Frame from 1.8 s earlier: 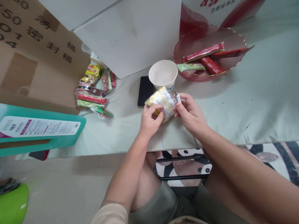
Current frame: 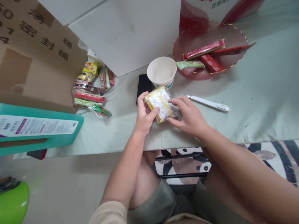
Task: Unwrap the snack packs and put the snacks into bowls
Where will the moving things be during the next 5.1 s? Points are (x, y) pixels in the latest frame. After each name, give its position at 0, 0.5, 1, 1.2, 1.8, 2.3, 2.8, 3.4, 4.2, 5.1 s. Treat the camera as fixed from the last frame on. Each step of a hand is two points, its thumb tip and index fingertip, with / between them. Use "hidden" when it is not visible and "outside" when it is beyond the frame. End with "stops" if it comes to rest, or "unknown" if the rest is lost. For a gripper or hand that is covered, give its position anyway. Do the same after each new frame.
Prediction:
bunch of yellow snack packets: (159, 105) (152, 104) (161, 112) (165, 111) (164, 111) (164, 116) (165, 117) (161, 125) (159, 120) (178, 108)
clear plastic wrap: (162, 106) (157, 112) (165, 123) (169, 124) (166, 121) (164, 115) (168, 110) (166, 116) (178, 101) (177, 119)
left hand: (159, 106)/(147, 94) (147, 100)/(139, 96) (160, 104)/(151, 95) (158, 103)/(160, 102) (155, 101)/(159, 105) (162, 110)/(162, 108) (160, 115)/(159, 109) (156, 122)/(161, 114) (150, 107)/(168, 113) (164, 105)/(175, 112)
right hand: (169, 117)/(166, 106) (169, 127)/(168, 128) (165, 115)/(167, 101) (168, 114)/(170, 99) (167, 108)/(171, 97) (174, 102)/(179, 105) (185, 93)/(185, 102) (191, 92)/(193, 97) (183, 94)/(186, 97) (182, 96)/(183, 93)

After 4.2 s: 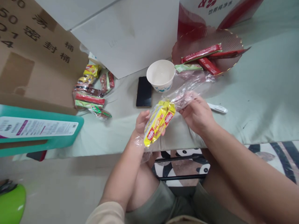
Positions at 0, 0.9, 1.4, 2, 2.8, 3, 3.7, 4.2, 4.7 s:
bunch of yellow snack packets: (159, 122) (176, 110) (167, 114) (167, 111) (169, 108) (165, 107) (164, 126) (173, 116) (202, 102)
clear plastic wrap: (177, 103) (176, 121) (165, 121) (166, 112) (159, 111) (152, 108) (132, 109) (126, 107) (128, 107)
left hand: (149, 109)/(167, 114) (164, 107)/(174, 113) (161, 112)/(164, 111) (168, 119)/(160, 115) (154, 112)/(152, 116) (145, 111)/(144, 116) (120, 100)/(126, 107) (102, 101)/(108, 109) (111, 102)/(113, 109)
right hand: (182, 96)/(185, 99) (180, 99)/(182, 95) (177, 97)/(168, 102) (169, 105)/(161, 107) (176, 97)/(160, 98) (172, 99)/(160, 100) (163, 113)/(149, 116) (177, 103)/(161, 103) (236, 84)/(193, 87)

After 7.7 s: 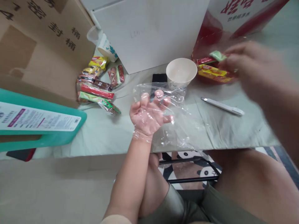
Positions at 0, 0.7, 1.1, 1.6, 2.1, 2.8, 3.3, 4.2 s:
clear plastic wrap: (166, 115) (175, 113) (182, 106) (190, 115) (186, 113) (190, 109) (184, 108) (187, 117)
light green snack stick: (218, 57) (228, 60) stops
left hand: (137, 92)/(152, 103) (153, 102)/(150, 108) (142, 101)/(144, 104) (139, 103)/(143, 115) (130, 110)/(144, 115) (150, 104)/(150, 95) (157, 98)/(153, 92) (182, 112)/(184, 105)
right hand: (215, 76)/(213, 72) (199, 111)/(195, 99) (219, 102)/(216, 97) (226, 105)/(233, 85) unknown

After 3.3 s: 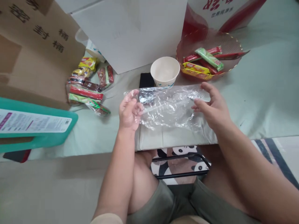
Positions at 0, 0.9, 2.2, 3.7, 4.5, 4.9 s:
clear plastic wrap: (167, 108) (166, 117) (172, 104) (169, 119) (167, 110) (170, 108)
left hand: (139, 99)/(137, 93) (159, 112)/(165, 105) (159, 104)/(158, 93) (152, 93)/(157, 107) (161, 106)/(155, 92) (164, 107)/(162, 100)
right hand: (192, 100)/(198, 84) (173, 119)/(171, 94) (180, 106)/(174, 103) (179, 101)/(179, 102) (170, 111)/(172, 105) (171, 108)/(176, 108)

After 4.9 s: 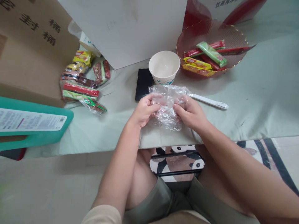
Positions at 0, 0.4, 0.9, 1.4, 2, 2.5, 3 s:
left hand: (162, 105)/(160, 98) (155, 99)/(152, 100) (161, 102)/(153, 101) (147, 95)/(140, 92) (169, 106)/(167, 102) (171, 107)/(168, 102) (169, 106)/(165, 103)
right hand: (170, 106)/(175, 106) (181, 100)/(182, 101) (171, 107)/(179, 105) (172, 109)/(176, 109) (170, 110)/(173, 108) (171, 108)/(175, 104) (171, 108)/(173, 106)

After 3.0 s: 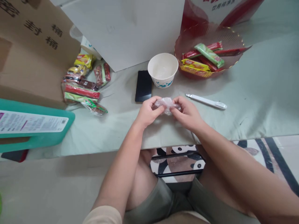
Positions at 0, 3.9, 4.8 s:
wrapped pack of red and green snacks: (82, 95) (71, 99) (72, 91)
wrapped pack of red and green snacks: (102, 73) (102, 73) (126, 77)
left hand: (169, 106)/(164, 104) (92, 100)/(92, 111) (96, 95)/(100, 107)
right hand: (170, 108)/(172, 107) (85, 104)/(88, 90) (88, 95)/(93, 91)

